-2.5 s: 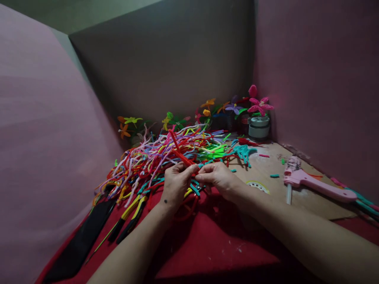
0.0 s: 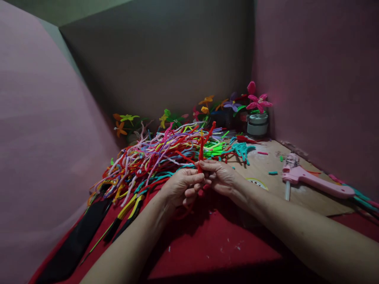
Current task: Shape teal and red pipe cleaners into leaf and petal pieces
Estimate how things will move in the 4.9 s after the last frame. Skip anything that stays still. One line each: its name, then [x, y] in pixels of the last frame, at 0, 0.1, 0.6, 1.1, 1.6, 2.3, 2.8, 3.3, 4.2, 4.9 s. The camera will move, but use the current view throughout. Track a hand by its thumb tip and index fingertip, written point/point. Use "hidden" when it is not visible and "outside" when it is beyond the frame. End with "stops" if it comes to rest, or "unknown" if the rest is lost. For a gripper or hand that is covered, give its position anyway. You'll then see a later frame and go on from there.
red pipe cleaner petal piece: [201, 158] [200, 158] [204, 155] [204, 155] [196, 158] [195, 164] [192, 166] [195, 162] [192, 164] [195, 167]
left hand: [205, 175]/[208, 182] [204, 174]/[208, 180] [202, 170]/[208, 176] [204, 174]/[208, 176] [197, 164]/[197, 163] [194, 171]/[198, 172] [194, 180]/[194, 184] [190, 168]/[191, 168] [194, 171]/[190, 175] [194, 174]/[196, 180]
right hand: [198, 164]/[198, 164] [199, 164]/[198, 164] [201, 161]/[203, 160] [201, 161]/[202, 160] [196, 166]/[199, 170] [199, 177]/[204, 178] [199, 180]/[198, 184] [196, 175]/[197, 178] [195, 175]/[195, 177] [200, 175]/[200, 180]

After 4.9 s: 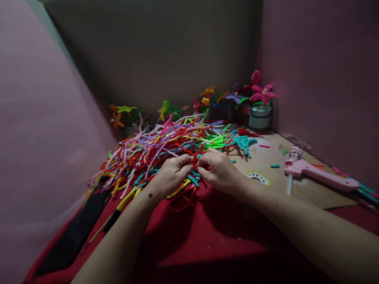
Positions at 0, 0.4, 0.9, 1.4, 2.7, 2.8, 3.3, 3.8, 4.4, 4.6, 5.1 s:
left hand: [194, 166]/[196, 172] [195, 166]/[190, 173] [196, 163]/[193, 168] [196, 160]/[195, 164] [199, 161]/[194, 162] [199, 160]/[194, 163] [198, 159]/[195, 163] [196, 159]/[192, 163] [196, 161]/[195, 163] [197, 162]/[194, 165] [194, 158]/[194, 160]
right hand: [200, 167]/[200, 172] [196, 166]/[189, 162] [198, 165]/[198, 168] [196, 168]/[202, 165] [194, 168]/[196, 171] [194, 169]/[195, 172] [197, 172]/[200, 179] [194, 170]/[196, 174] [195, 171]/[197, 177] [194, 171]/[196, 178] [195, 170]/[198, 174]

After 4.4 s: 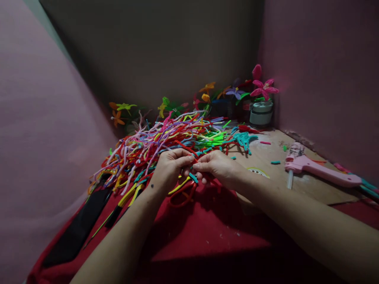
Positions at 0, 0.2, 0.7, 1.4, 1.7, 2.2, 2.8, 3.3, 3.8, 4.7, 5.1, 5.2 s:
red pipe cleaner petal piece: [196, 162] [196, 162] [195, 160] [197, 153] [202, 146] [202, 152] [203, 156] [206, 153] [207, 151] [210, 152] stops
left hand: [195, 158]/[194, 160] [196, 159]/[193, 162] [193, 155]/[193, 157] [190, 148]/[192, 154] [203, 158]/[204, 165] [203, 161]/[198, 168] [203, 160]/[202, 158] [203, 165]/[210, 168] [206, 170]/[202, 172] [203, 164]/[200, 165] [196, 162]/[199, 156] [198, 165]/[202, 162]
right hand: [194, 168]/[196, 174] [193, 168]/[195, 175] [194, 167]/[197, 171] [195, 158]/[194, 159] [199, 149]/[200, 149] [201, 149]/[203, 151] [205, 148]/[206, 148] [206, 146]/[209, 146] [207, 143]/[209, 143] [212, 144]/[217, 140] [211, 146]/[212, 143] [210, 147]/[211, 143]

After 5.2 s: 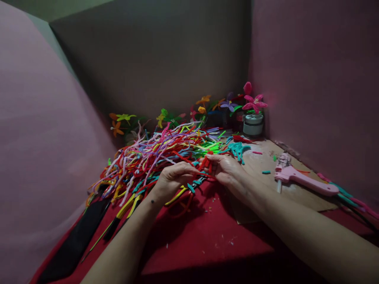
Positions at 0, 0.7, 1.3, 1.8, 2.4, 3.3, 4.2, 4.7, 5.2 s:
red pipe cleaner petal piece: [205, 165] [205, 166] [199, 167] [197, 167] [198, 168] [199, 167] [198, 165] [200, 166] [195, 165]
left hand: [194, 176]/[198, 174] [200, 189]/[213, 189] [200, 183]/[203, 185] [196, 179]/[198, 183] [194, 185]/[198, 184] [196, 184]/[200, 184] [194, 179]/[201, 178] [201, 183]/[207, 180] [200, 185]/[211, 176]
right hand: [206, 158]/[207, 155] [202, 161]/[204, 160] [197, 164]/[201, 165] [196, 168]/[199, 171] [195, 172]/[198, 174] [197, 172]/[200, 174] [195, 171]/[201, 172] [196, 172]/[197, 170] [195, 168]/[197, 168]

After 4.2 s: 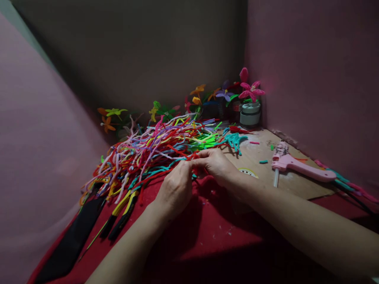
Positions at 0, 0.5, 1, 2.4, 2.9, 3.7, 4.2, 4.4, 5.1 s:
left hand: [189, 173]/[196, 172] [196, 176]/[202, 173] [196, 179]/[206, 168] [197, 172]/[193, 167] [198, 177]/[196, 174] [194, 167]/[194, 172] [189, 165]/[188, 164] [190, 166]/[188, 165] [192, 167]/[189, 166]
right hand: [190, 164]/[196, 165] [191, 166]/[192, 164] [189, 161]/[192, 161] [192, 159]/[194, 160] [197, 150]/[199, 154] [194, 154]/[201, 156] [190, 163]/[194, 166] [188, 159]/[192, 162] [188, 158]/[188, 160]

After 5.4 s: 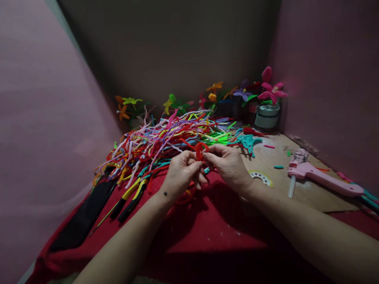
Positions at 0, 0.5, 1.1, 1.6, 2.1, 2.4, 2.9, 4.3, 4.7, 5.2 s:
red pipe cleaner petal piece: [201, 151] [202, 149] [204, 150] [208, 156] [205, 153] [205, 153] [207, 155] stops
left hand: [206, 163]/[202, 160] [207, 160]/[202, 159] [207, 161]/[204, 161] [210, 166]/[205, 168] [207, 162]/[202, 162] [204, 161]/[202, 163] [208, 162]/[205, 166] [206, 162]/[204, 167] [203, 159]/[200, 162] [202, 160]/[199, 164]
right hand: [204, 154]/[202, 155] [204, 152]/[203, 158] [203, 155]/[205, 160] [210, 147]/[211, 153] [206, 152]/[208, 155] [206, 154]/[207, 149] [207, 149]/[209, 151] [208, 165]/[205, 164] [209, 149]/[207, 147] [207, 147]/[207, 150]

